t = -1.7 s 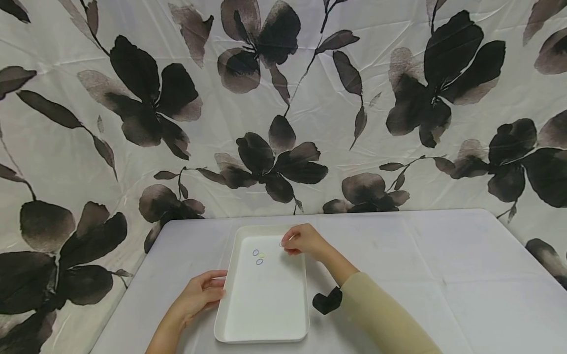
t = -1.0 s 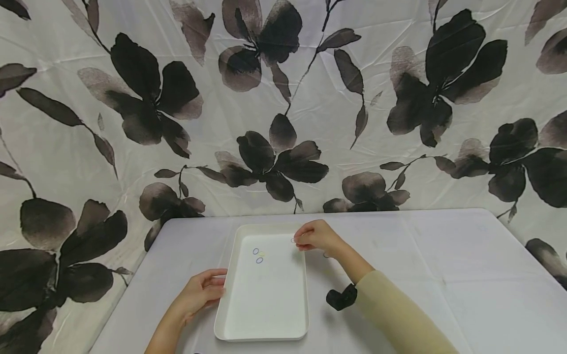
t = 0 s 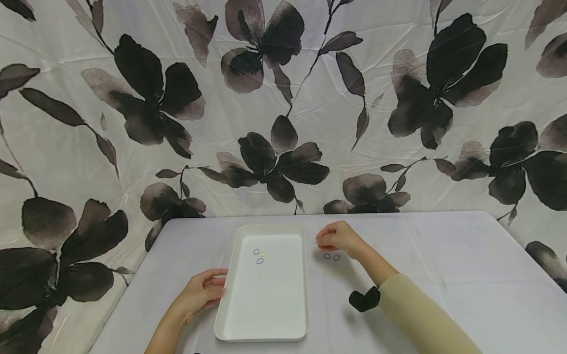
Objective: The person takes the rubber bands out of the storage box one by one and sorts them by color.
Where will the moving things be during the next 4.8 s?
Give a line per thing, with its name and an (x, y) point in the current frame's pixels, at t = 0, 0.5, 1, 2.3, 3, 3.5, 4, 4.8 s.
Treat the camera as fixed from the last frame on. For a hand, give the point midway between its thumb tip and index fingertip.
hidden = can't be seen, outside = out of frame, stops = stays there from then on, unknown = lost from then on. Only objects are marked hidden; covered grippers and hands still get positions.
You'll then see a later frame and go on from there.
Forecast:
blue rubber band: (317, 244) (327, 245) (335, 252) (347, 257) stops
right hand: (308, 240) (318, 243) (328, 248) (337, 253) (338, 245) (330, 237) (318, 230) (300, 229)

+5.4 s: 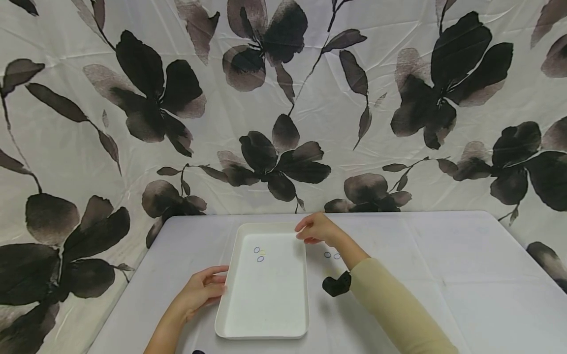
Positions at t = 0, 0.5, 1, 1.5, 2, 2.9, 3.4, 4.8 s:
right hand: (289, 233) (278, 237) (269, 246) (263, 251) (260, 248) (257, 252) (259, 250) (259, 246)

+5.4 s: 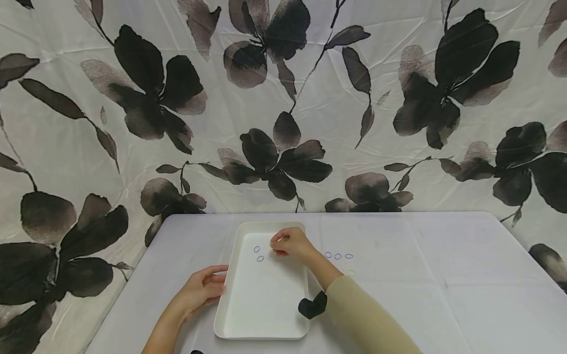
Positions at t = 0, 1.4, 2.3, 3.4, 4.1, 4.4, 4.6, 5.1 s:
yellow rubber band: (270, 246) (291, 244) (311, 248) (338, 260) (355, 268) (357, 271) (359, 272) (361, 273)
right hand: (264, 243) (283, 242) (303, 247) (330, 258) (346, 265) (348, 268) stops

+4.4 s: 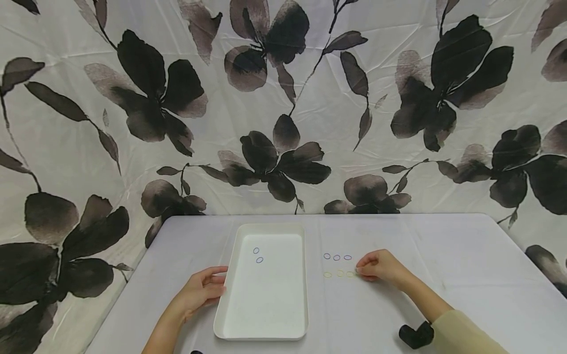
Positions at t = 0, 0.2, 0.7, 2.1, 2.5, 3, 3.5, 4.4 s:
right hand: (347, 269) (348, 270) (349, 270) (317, 232) (300, 230) (282, 233) (263, 249) (251, 257)

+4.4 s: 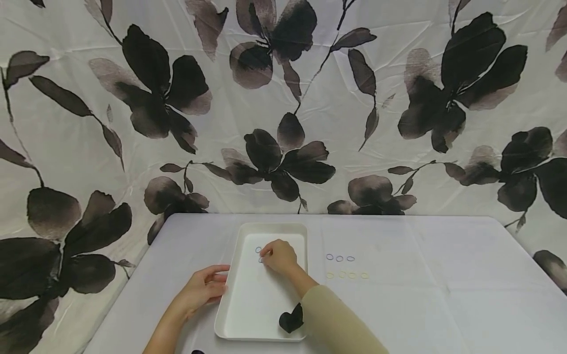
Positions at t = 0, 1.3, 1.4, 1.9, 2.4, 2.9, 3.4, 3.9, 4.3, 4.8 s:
blue rubber band: (261, 260) (273, 248) (275, 247) (286, 246) (297, 248) (313, 247) (329, 246) (345, 248) (354, 250) (360, 254)
right hand: (254, 256) (265, 246) (268, 245) (279, 243) (289, 247) (305, 245) (322, 244) (336, 246) (345, 248) (351, 251)

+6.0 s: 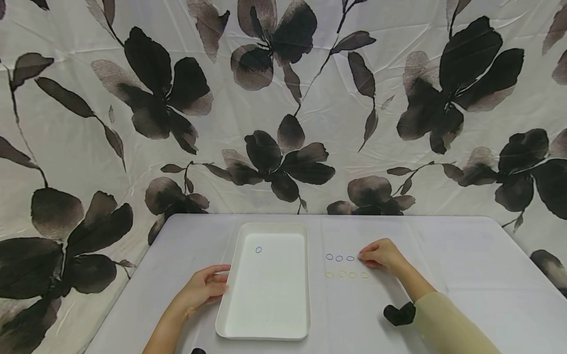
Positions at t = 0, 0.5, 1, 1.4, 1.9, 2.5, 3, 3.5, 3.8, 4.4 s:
right hand: (350, 255) (350, 255) (349, 247) (340, 238) (324, 228) (309, 226) (291, 227) (275, 233) (265, 235) (254, 243)

